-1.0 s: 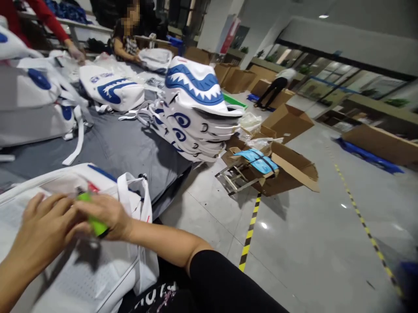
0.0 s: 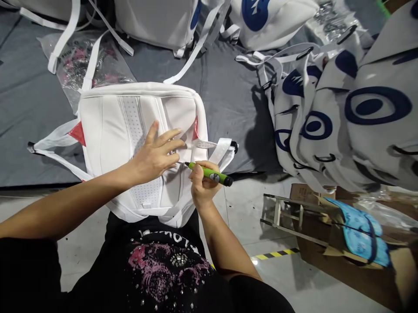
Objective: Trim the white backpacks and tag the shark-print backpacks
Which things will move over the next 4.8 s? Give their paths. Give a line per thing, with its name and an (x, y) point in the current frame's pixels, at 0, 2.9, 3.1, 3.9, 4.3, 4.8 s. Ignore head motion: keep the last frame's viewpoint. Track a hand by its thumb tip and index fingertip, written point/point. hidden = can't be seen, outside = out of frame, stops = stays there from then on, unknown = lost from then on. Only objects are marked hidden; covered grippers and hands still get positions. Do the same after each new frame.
green pen-shaped trimming tool: (210, 174) hidden (190, 193) (199, 190) (206, 175) (191, 177)
white shark-print backpack: (142, 152) hidden (176, 204) (175, 191) (175, 190) (172, 186)

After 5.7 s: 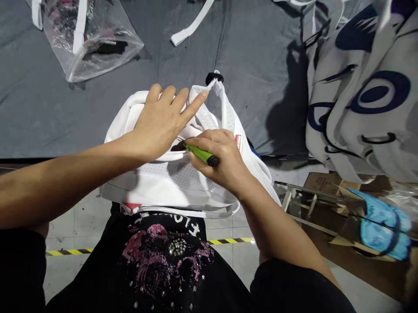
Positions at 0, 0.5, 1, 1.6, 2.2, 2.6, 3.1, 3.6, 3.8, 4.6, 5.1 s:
green pen-shaped trimming tool: (201, 154) (201, 155) (189, 153) (185, 153) (181, 154) (187, 154) (171, 157) (169, 154) (171, 155) (159, 89) (163, 90)
white shark-print backpack: (176, 156) (182, 163) (178, 165) (171, 165) (174, 167) (181, 169) (186, 171) (183, 168) (185, 168) (181, 169) (186, 171)
left hand: (195, 140)/(205, 94) (177, 131)/(202, 94) (169, 124)/(200, 94) (172, 130)/(200, 94) (172, 130)/(199, 94) (157, 144)/(178, 94) (154, 145)/(173, 95) (144, 141)/(172, 98) (147, 141)/(173, 99) (142, 143)/(142, 83) (146, 134)/(150, 87)
right hand: (190, 153)/(184, 147) (189, 153)/(183, 146) (175, 149)/(175, 145) (172, 148)/(172, 145) (170, 148)/(171, 146) (171, 148)/(170, 145) (158, 154)/(158, 148) (156, 150)/(157, 146) (157, 151)/(158, 146) (151, 124)/(144, 88) (157, 123)/(149, 88)

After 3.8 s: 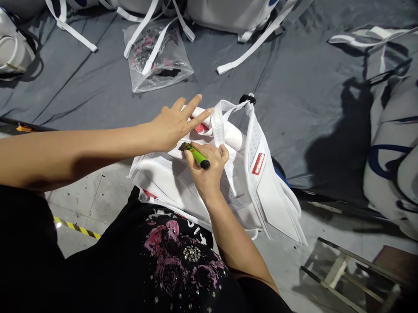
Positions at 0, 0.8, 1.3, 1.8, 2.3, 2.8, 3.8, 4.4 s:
green pen-shaped trimming tool: (197, 156) (201, 102) (204, 103) (204, 102) (218, 144) (193, 154) (184, 150) (185, 150)
left hand: (179, 141)/(210, 111) (175, 142)/(189, 95) (181, 135)/(195, 99) (179, 141)/(192, 99) (177, 134)/(196, 97) (177, 135)/(193, 96) (179, 136)/(194, 98) (172, 131)/(193, 98)
right hand: (186, 150)/(188, 147) (187, 129)/(190, 100) (191, 128)/(193, 100) (190, 123)/(193, 97) (198, 148)/(206, 121) (185, 152)/(180, 150) (179, 148)/(175, 143) (176, 148)/(174, 142)

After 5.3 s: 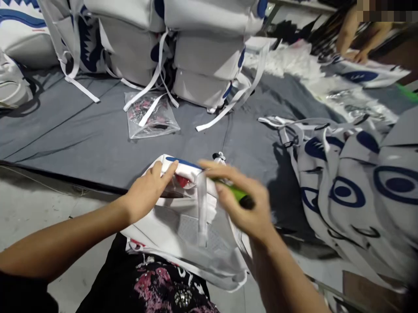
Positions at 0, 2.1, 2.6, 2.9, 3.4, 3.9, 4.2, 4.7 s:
green pen-shaped trimming tool: (234, 192) hidden hidden hidden (307, 213) (237, 218) (225, 207) (214, 197)
white shark-print backpack: (185, 222) hidden hidden hidden (202, 247) (177, 245) (179, 227) (183, 224)
clear plastic bag of tags: (151, 115) hidden hidden (252, 149) (245, 151) stops
small black tag: hidden hidden hidden hidden (264, 199) (207, 207) hidden hidden

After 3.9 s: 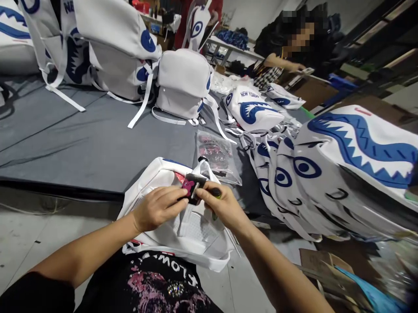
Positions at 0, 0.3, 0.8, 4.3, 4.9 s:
green pen-shaped trimming tool: (214, 192) (206, 190) (197, 189) (186, 174) (195, 185)
white shark-print backpack: (175, 216) (175, 217) (173, 219) (207, 37) (207, 37)
white shark-print backpack: (362, 156) (362, 156) (362, 156) (150, 174) (151, 175)
left hand: (174, 202)/(183, 198) (155, 193)/(147, 170) (150, 193)/(141, 172) (178, 225)/(184, 221) (185, 178)/(178, 175)
right hand: (198, 186)/(201, 196) (185, 187)/(179, 187) (167, 190)/(163, 189) (177, 183)/(176, 176) (188, 190)/(190, 181)

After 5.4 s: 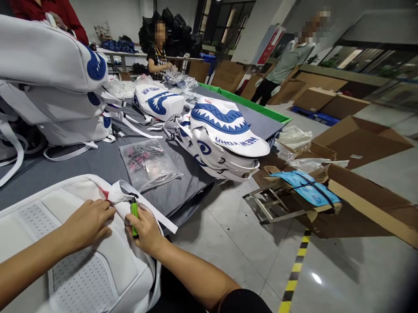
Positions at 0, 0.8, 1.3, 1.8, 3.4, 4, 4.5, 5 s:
green pen-shaped trimming tool: (135, 217) (125, 219) (103, 220) (101, 212) (95, 190) (130, 233) (136, 222) (132, 218)
white shark-print backpack: (78, 248) (72, 263) (42, 288) (60, 265) (43, 285) (63, 255) (61, 244) (59, 244)
left hand: (106, 223)/(108, 220) (98, 220)/(100, 218) (93, 225)/(97, 226) (95, 225)/(95, 227) (76, 215)/(65, 198) (112, 226)/(108, 221) (110, 228)/(109, 231) (110, 227)/(111, 229)
right hand: (129, 227)/(126, 217) (125, 218)/(117, 217) (107, 220)/(105, 219) (102, 222)/(105, 224) (66, 201)/(92, 197) (114, 233)/(116, 219) (121, 223)/(125, 221) (119, 220)/(123, 222)

